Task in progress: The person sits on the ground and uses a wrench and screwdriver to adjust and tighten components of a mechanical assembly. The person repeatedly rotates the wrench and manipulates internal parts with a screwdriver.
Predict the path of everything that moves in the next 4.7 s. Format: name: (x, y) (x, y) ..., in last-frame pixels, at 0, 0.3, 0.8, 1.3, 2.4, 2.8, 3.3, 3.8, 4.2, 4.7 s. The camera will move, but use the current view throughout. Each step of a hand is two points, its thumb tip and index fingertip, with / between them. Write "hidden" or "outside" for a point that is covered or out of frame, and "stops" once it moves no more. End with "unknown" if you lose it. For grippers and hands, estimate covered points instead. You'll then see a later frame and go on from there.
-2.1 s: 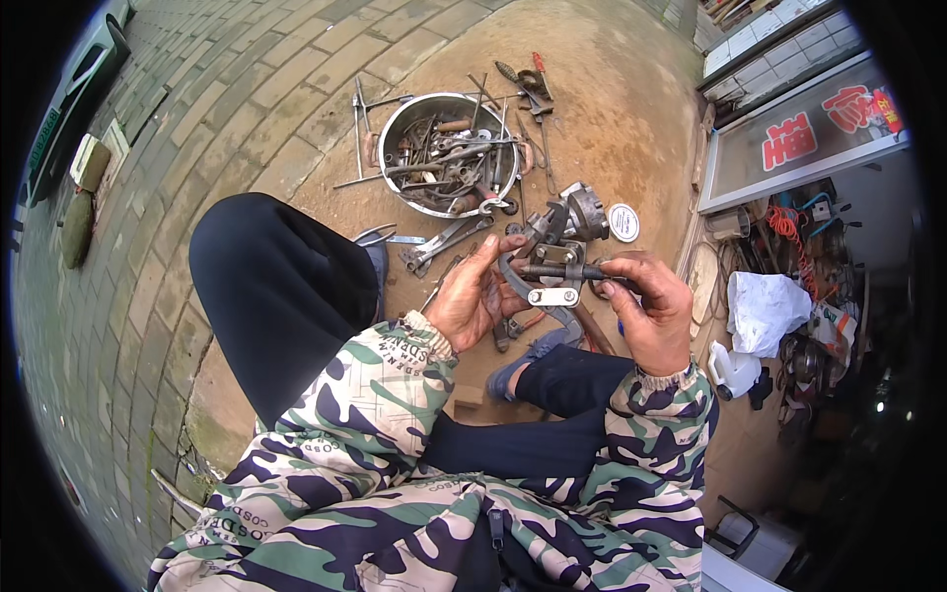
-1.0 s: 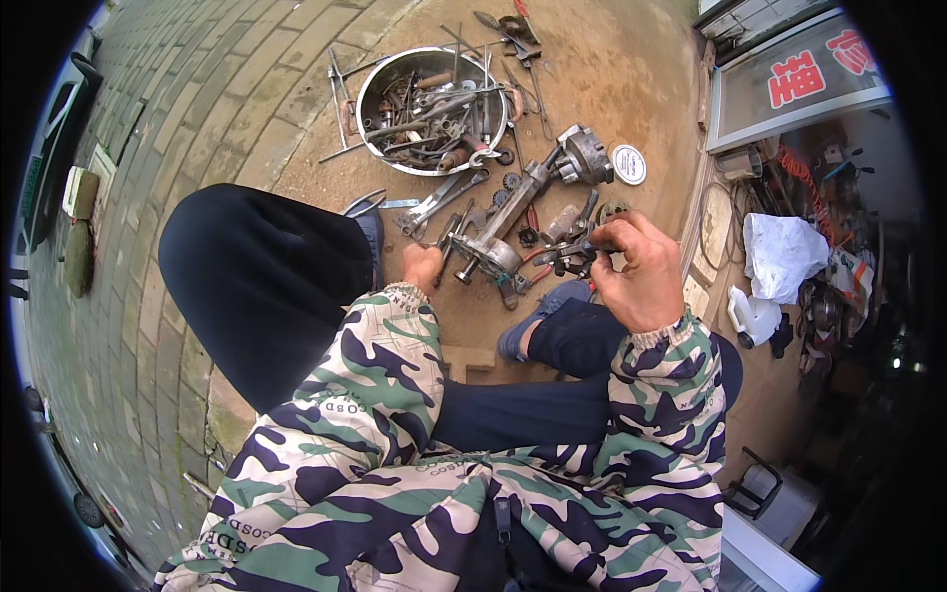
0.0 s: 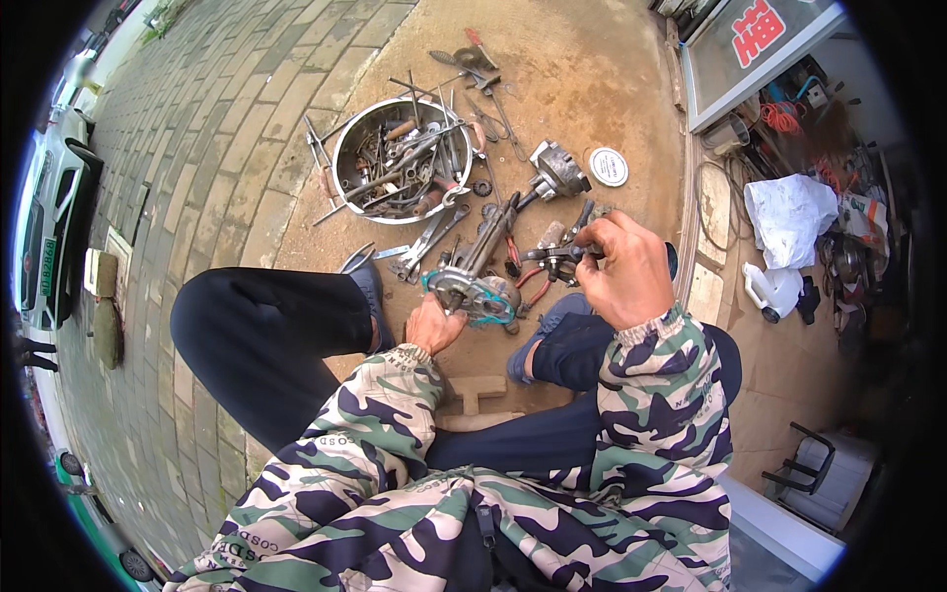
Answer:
three-jaw gear puller: (564, 258) (570, 253) (600, 191) (570, 179) (574, 168) (574, 165) (574, 186) (567, 183) stops
axle housing with teal gasket: (471, 287) (502, 292) (536, 210) (540, 201) (536, 185) (538, 188) (543, 202) (545, 207) (546, 211) (537, 203)
left hand: (460, 313)/(436, 300) (477, 276)/(451, 255) (527, 220)/(519, 192) (552, 231)/(544, 193) (541, 225)/(537, 176) (545, 228)/(548, 181) (543, 225)/(539, 159) (549, 216)/(539, 155) (549, 223)/(543, 175) (558, 243)/(532, 166)
right hand: (589, 259)/(586, 244) (605, 247)/(601, 227) (635, 175)/(641, 157) (612, 161)/(615, 139) (614, 163)/(623, 132) (611, 154)/(617, 133) (597, 174)/(601, 154) (592, 173)/(597, 151) (599, 166)/(605, 143) (602, 167)/(609, 145)

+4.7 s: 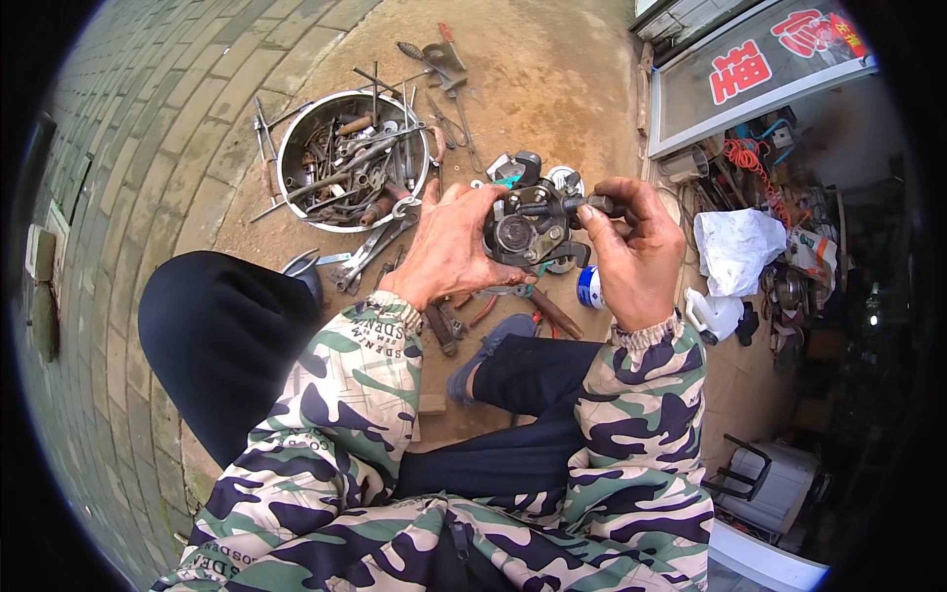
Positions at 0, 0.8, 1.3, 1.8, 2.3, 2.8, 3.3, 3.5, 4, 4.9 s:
three-jaw gear puller: (545, 216) (529, 222) (522, 213) (526, 211) (537, 222) (543, 234) (542, 241) (542, 241) (550, 249) (552, 246)
axle housing with teal gasket: (515, 246) (505, 258) (494, 249) (496, 254) (504, 248) (508, 251) (513, 258) (513, 260) (519, 270) (519, 270)
left hand: (522, 279)/(504, 192) (514, 270)/(500, 211) (503, 260)/(493, 189) (507, 266)/(507, 184) (512, 260)/(513, 199) (513, 262)/(512, 202) (513, 260)/(522, 208) (509, 257)/(515, 211) (519, 262)/(526, 201) (514, 263)/(530, 219)
right hand: (588, 211)/(599, 188) (554, 204)/(563, 183) (558, 240)/(539, 171) (560, 228)/(539, 184) (575, 222)/(564, 183) (565, 267)/(571, 207) (559, 267)/(557, 221) (550, 275)/(555, 230) (532, 277)/(544, 232) (543, 260)/(563, 237)

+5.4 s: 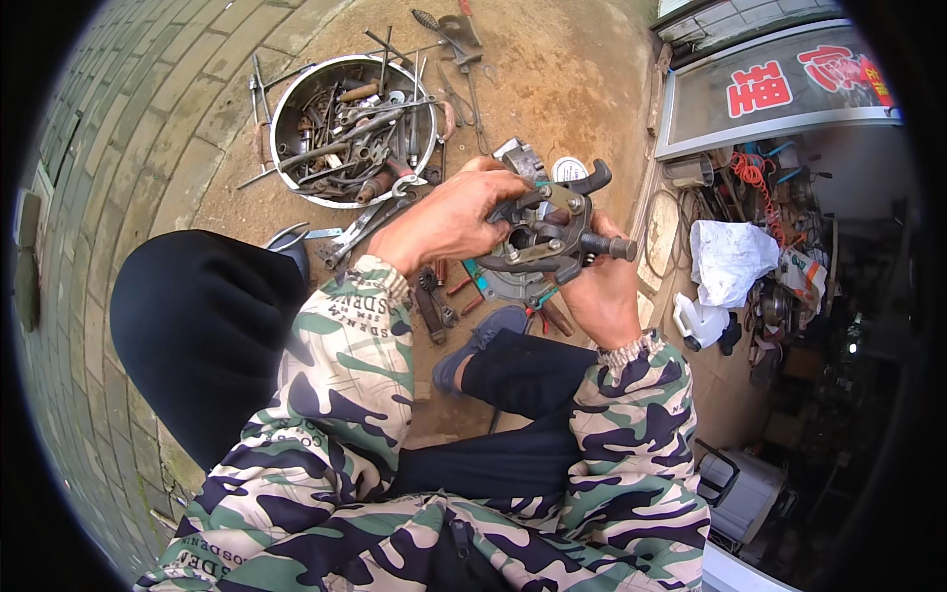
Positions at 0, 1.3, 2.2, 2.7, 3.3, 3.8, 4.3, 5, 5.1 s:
three-jaw gear puller: (556, 232) (553, 208) (571, 204) (569, 197) (558, 181) (555, 193) (552, 185) (545, 163) (542, 159)
axle housing with teal gasket: (518, 263) (507, 193) (520, 192) (515, 185) (515, 179) (507, 178) (502, 171) (506, 182) (505, 182)
left hand: (500, 227)/(529, 199) (505, 222)/(513, 180) (522, 220)/(542, 173) (512, 209)/(529, 162) (521, 212)/(528, 167) (503, 204)/(518, 160) (501, 197)/(514, 155) (501, 200)/(510, 173) (500, 200)/(509, 171)
right hand: (537, 255)/(551, 223) (525, 236)/(541, 208) (544, 227)/(556, 209) (548, 216)/(557, 212) (558, 215)/(569, 183) (538, 241)/(533, 196) (576, 254)/(580, 241) (575, 206)/(580, 209) (569, 201)/(571, 202)

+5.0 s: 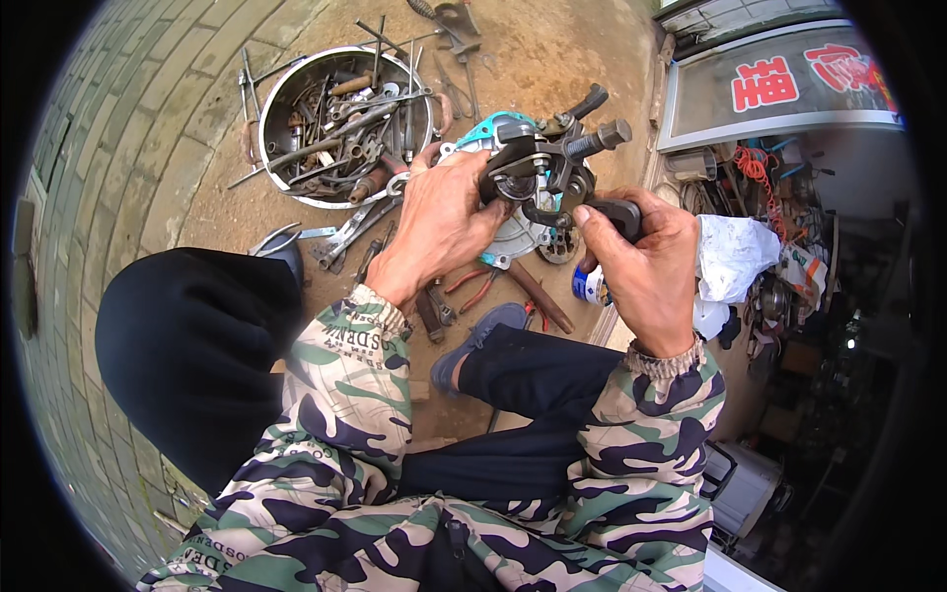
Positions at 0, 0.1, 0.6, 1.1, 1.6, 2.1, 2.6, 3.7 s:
three-jaw gear puller: (550, 166) (547, 162) (546, 164) (546, 170) (564, 193) (553, 194) (559, 194) (559, 209)
left hand: (503, 203)/(513, 174) (501, 203)/(512, 172) (524, 225)/(522, 170) (525, 236)/(522, 184) (523, 243)/(530, 189) (523, 241)/(527, 187) (529, 245)/(533, 187) (532, 247)/(529, 196)
right hand: (582, 215)/(588, 218) (577, 210)/(579, 210) (580, 209)/(571, 210) (579, 206)/(598, 181) (608, 191)/(617, 158) (603, 182)/(619, 166) (599, 185)/(628, 171) (608, 187)/(644, 205)

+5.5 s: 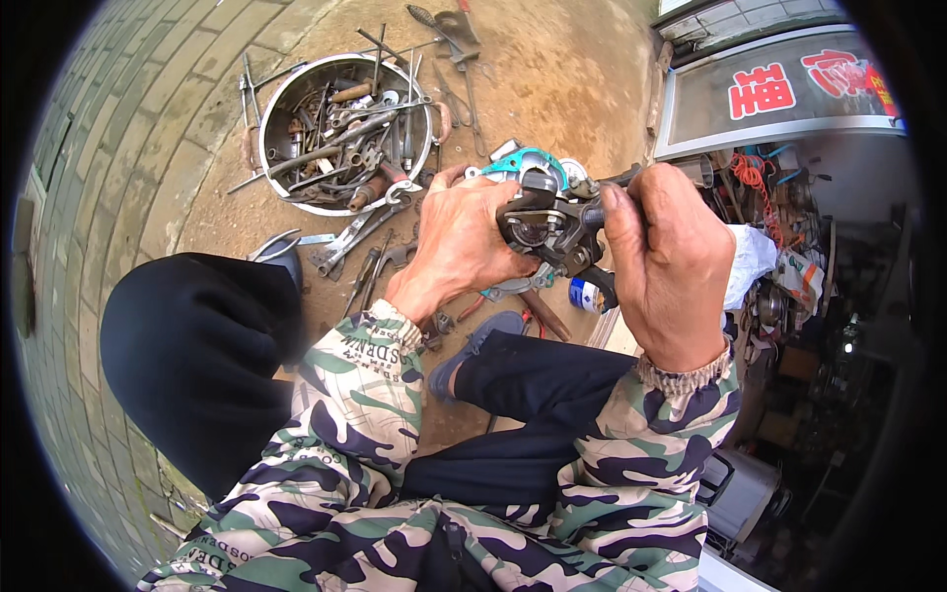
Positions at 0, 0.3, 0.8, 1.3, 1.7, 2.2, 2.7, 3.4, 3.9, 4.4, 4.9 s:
left hand: (530, 255)/(525, 208) (528, 250)/(522, 207) (529, 251)/(526, 197) (527, 264)/(531, 209) (518, 260)/(538, 216) (518, 252)/(549, 188) (530, 267)/(550, 194) (530, 263)/(541, 202) stops
right hand: (601, 202)/(638, 210) (589, 220)/(622, 185) (539, 259)/(599, 159) (592, 200)/(589, 193) (587, 206)/(593, 197) (588, 207)/(593, 196) (585, 209)/(587, 198) (613, 222)/(629, 190) (608, 213)/(650, 231) (610, 231)/(642, 224) (596, 215)/(644, 231)

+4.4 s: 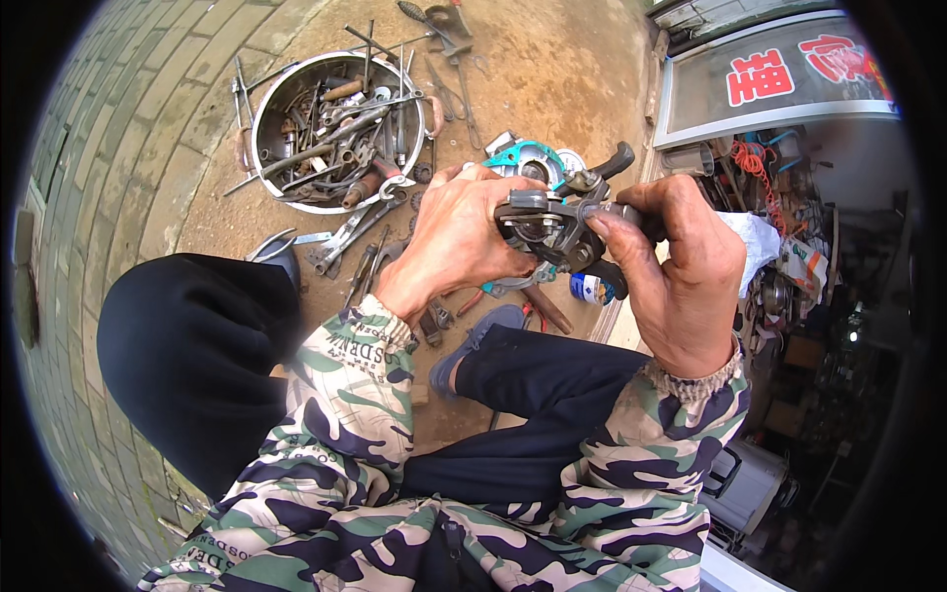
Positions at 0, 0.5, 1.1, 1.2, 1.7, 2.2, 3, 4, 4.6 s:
three-jaw gear puller: (562, 222) (551, 219) (553, 220) (557, 216) (552, 217) (547, 204) (582, 254) (571, 233) (569, 222)
axle housing with teal gasket: (522, 186) (517, 183) (516, 183) (521, 180) (521, 186) (517, 214) (520, 204) (524, 193) (528, 216)
left hand: (527, 256)/(539, 197) (522, 255)/(533, 197) (522, 253)/(531, 200) (527, 250)/(536, 194) (526, 254)/(531, 207) (530, 249)/(532, 202) (536, 283)/(527, 198) (544, 270)/(553, 190) (549, 265)/(554, 185)
right hand: (598, 217)/(632, 209) (583, 201)/(634, 216) (575, 196)/(622, 211) (583, 191)/(626, 215) (583, 203)/(626, 208) (592, 197)/(633, 210) (608, 276)/(641, 265) (615, 225)/(642, 242) (643, 234)/(663, 239)

